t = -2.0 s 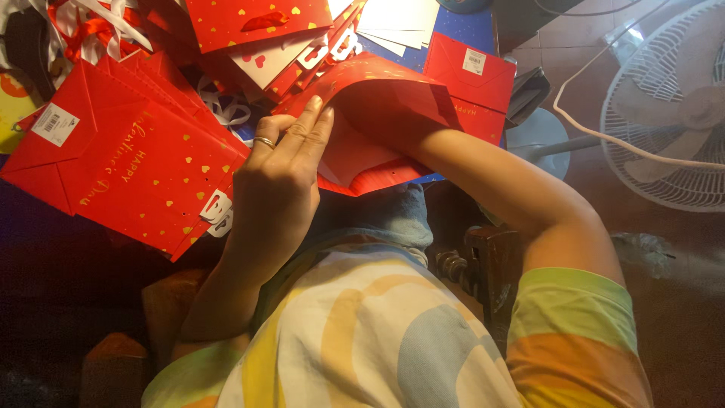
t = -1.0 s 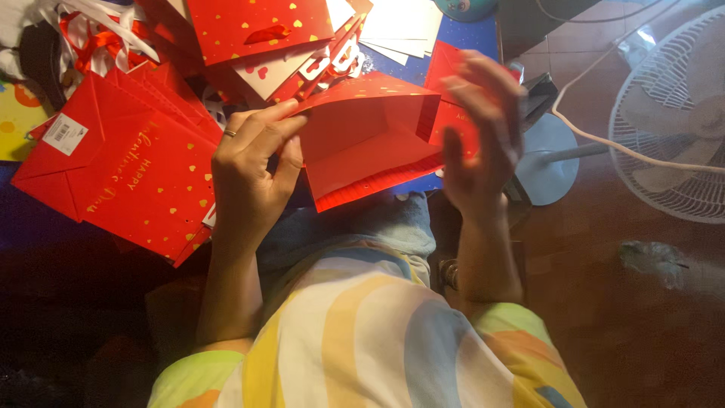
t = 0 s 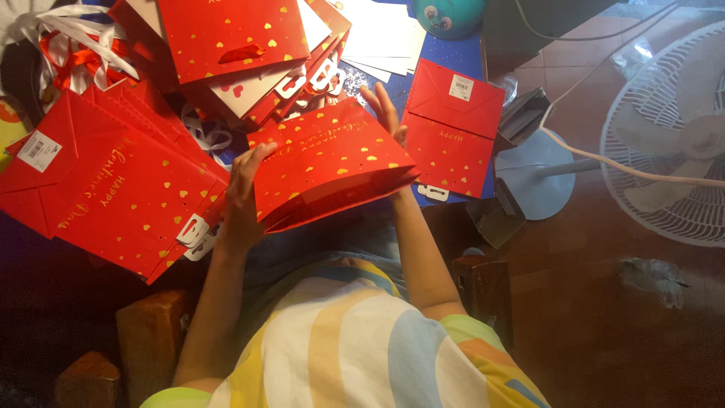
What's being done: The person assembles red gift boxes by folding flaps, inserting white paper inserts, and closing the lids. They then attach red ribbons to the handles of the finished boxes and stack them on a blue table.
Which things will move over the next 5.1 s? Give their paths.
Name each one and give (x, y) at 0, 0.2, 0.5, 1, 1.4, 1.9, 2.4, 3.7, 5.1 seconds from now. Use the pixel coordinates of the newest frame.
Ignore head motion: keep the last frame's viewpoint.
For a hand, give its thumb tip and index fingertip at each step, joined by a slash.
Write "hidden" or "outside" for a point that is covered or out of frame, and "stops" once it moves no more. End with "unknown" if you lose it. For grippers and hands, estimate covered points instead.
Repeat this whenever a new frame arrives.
red Valentine gift bag with gold hearts: (332, 162) (332, 161) (317, 149) (338, 187) (343, 201) (338, 201) (281, 184) (139, 173) (89, 170)
left hand: (294, 193)/(266, 148) (296, 193)/(270, 148) (296, 190)/(276, 160) (287, 186)/(263, 155) (301, 195)/(255, 156) (297, 198)/(304, 183) (242, 200)/(252, 186) (230, 166)/(194, 144) (394, 182)/(410, 160)
right hand: (408, 127)/(379, 88) (395, 132)/(366, 100) (400, 147)/(376, 116) (408, 142)/(391, 107) (415, 146)/(379, 119) (390, 147)/(360, 147) (366, 180)/(353, 159) (268, 176)/(260, 149) (417, 174)/(421, 157)

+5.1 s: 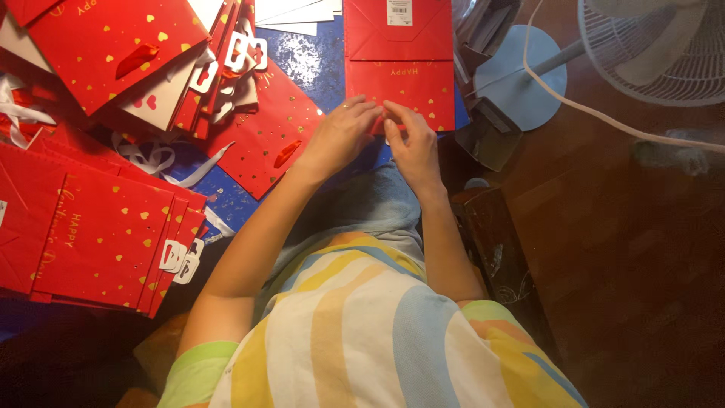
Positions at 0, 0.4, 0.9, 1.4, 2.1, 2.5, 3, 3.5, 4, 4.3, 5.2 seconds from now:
red Valentine gift bag with gold hearts: (399, 59) (399, 61) (402, 59) (367, 87) (277, 137) (236, 156) (258, 155) (251, 141) (250, 146) (245, 142) (243, 142)
white rectangular paper insert: hidden hidden hidden hidden hidden hidden outside outside outside outside (314, 27)
left hand: (370, 137)/(378, 109) (376, 139)/(386, 110) (382, 112)/(382, 106) (345, 105)/(344, 105) (192, 125)/(193, 129) (172, 117)/(157, 96) (189, 157)/(185, 129) (197, 144)/(188, 123) (193, 137)/(183, 121) (187, 129)/(176, 116) (174, 139)/(155, 123)
right hand: (388, 122)/(388, 102) (397, 126)/(397, 107) (422, 134)/(409, 132) (365, 136)/(382, 137) (295, 168)/(300, 154) (268, 162)/(244, 141) outside outside outside outside (309, 27)/outside

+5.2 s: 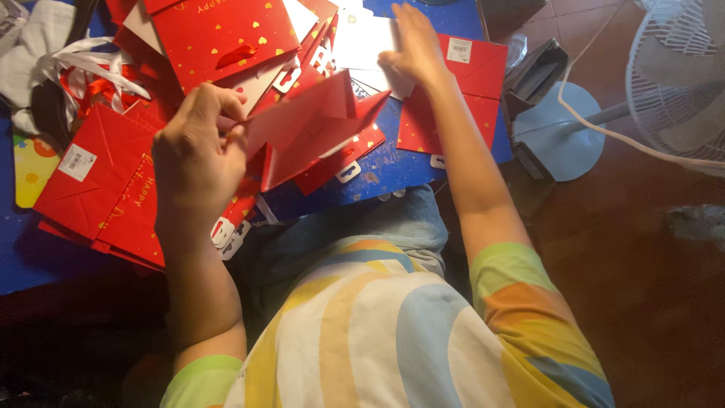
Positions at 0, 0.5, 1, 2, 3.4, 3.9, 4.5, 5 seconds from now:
red Valentine gift bag with gold hearts: (314, 130) (316, 119) (316, 143) (363, 115) (360, 122) (361, 132) (336, 131) (347, 150)
white rectangular paper insert: (376, 54) (380, 53) (397, 73) hidden hidden hidden hidden hidden
left hand: (244, 124)/(235, 105) (250, 130)/(253, 120) (303, 177)/(278, 100) (303, 131)/(317, 81) (298, 95)/(307, 80) (305, 113)/(314, 92) (287, 136)/(285, 107) (233, 201)/(234, 129)
right hand: (371, 54)/outside (410, 33)/(412, 30) (401, 27)/(408, 23) (355, 161)/(342, 140) (326, 155)/(318, 135) (320, 178)/(311, 156) (328, 183)/(310, 159) (455, 97)/(414, 51)

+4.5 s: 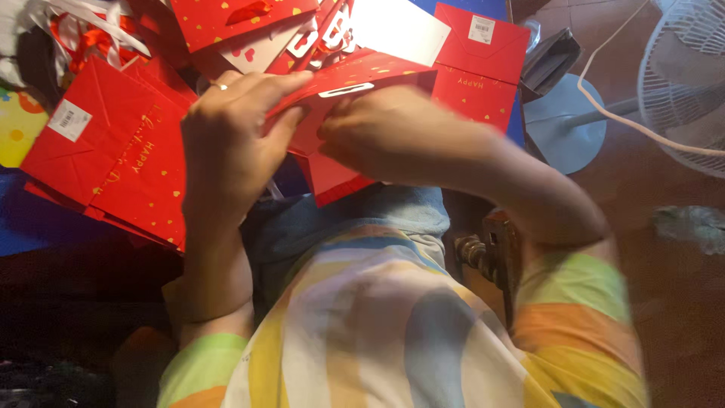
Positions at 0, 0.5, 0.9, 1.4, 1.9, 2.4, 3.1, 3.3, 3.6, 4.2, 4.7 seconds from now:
red Valentine gift bag with gold hearts: (351, 108) (358, 124) (351, 125) (353, 134) (355, 133) (382, 137) (428, 129) (427, 128) (431, 129) (434, 124) (341, 112)
left hand: (300, 110)/(301, 78) (239, 175)/(242, 99) (245, 161)/(287, 114) (277, 170)/(291, 122) (315, 153)/(292, 128) (327, 155)/(313, 128) (363, 170)/(327, 117) (370, 167)/(352, 119) (365, 167)/(371, 127) (400, 186)/(419, 157) (296, 153)/(319, 136)
right hand: (340, 162)/(320, 136) (471, 82)/(432, 28) (456, 86)/(381, 76) (447, 81)/(380, 93) (456, 80)/(397, 92) (464, 89)/(409, 86) (452, 70)/(435, 83) (443, 68)/(434, 79) (447, 74)/(433, 72) (460, 69)/(427, 45) (464, 61)/(408, 53)

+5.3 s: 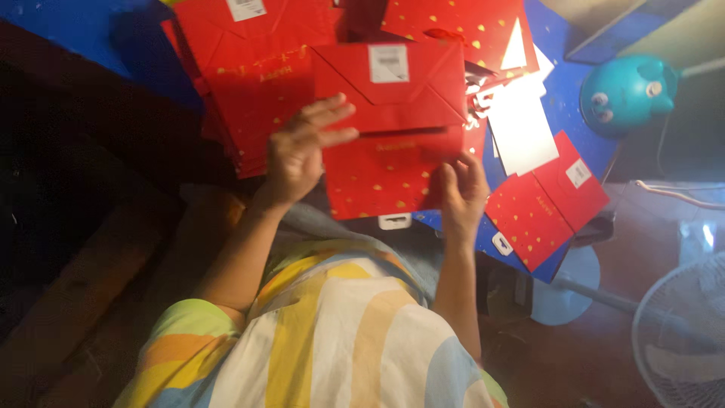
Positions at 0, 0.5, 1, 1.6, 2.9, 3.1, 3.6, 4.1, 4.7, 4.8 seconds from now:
red Valentine gift bag with gold hearts: (391, 128) (264, 76) (278, 73) (312, 74) stops
red Valentine gift bag with gold hearts: (546, 201) (546, 201) (546, 201) (546, 201) (543, 250) (538, 260) (432, 161) (401, 137) (406, 135) (400, 131)
left hand: (321, 133)/(352, 133) (317, 114)/(295, 67) (336, 114)/(312, 79) (409, 192)/(428, 167) (495, 245)/(504, 245) (477, 259)/(492, 260) (423, 144)/(423, 144) (370, 84)/(388, 78) (356, 47)/(357, 40) (357, 49)/(358, 49)
right hand: (444, 165)/(450, 149) (340, 128)/(349, 93) (322, 158)/(321, 127) (423, 202)/(439, 184) (459, 248)/(471, 245) (454, 257)/(464, 243) (377, 149)/(379, 146) (369, 148)/(372, 147) (370, 200)/(367, 182) (427, 204)/(420, 188)

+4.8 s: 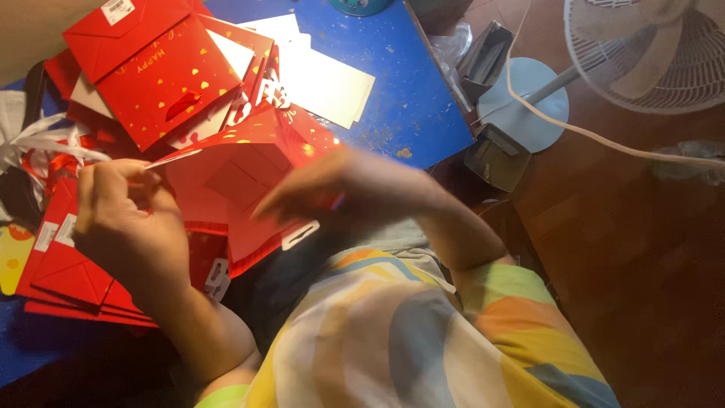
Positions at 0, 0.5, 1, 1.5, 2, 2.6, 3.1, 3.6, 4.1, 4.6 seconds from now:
red Valentine gift bag with gold hearts: (244, 181) (274, 182) (268, 181) (265, 182) (267, 181) (251, 175) (278, 183) (309, 161) stops
white rectangular paper insert: (325, 87) (325, 87) (322, 83) (322, 84) (337, 78) (185, 298) (241, 212) hidden hidden hidden
left hand: (151, 175)/(147, 176) (187, 169)/(186, 155) (207, 172)/(179, 151) (222, 177)/(179, 156) (224, 178)/(186, 156) (220, 197)/(193, 159) (233, 225)/(220, 164) (257, 207)/(262, 140) stops
right hand: (307, 207)/(289, 204) (333, 127)/(350, 62) (341, 120)/(351, 72) (340, 103)/(359, 66) (366, 98)/(370, 91) (282, 203)/(277, 194) (323, 155)/(321, 149) (319, 140)/(319, 139) (307, 141)/(305, 137) (304, 154)/(306, 147)

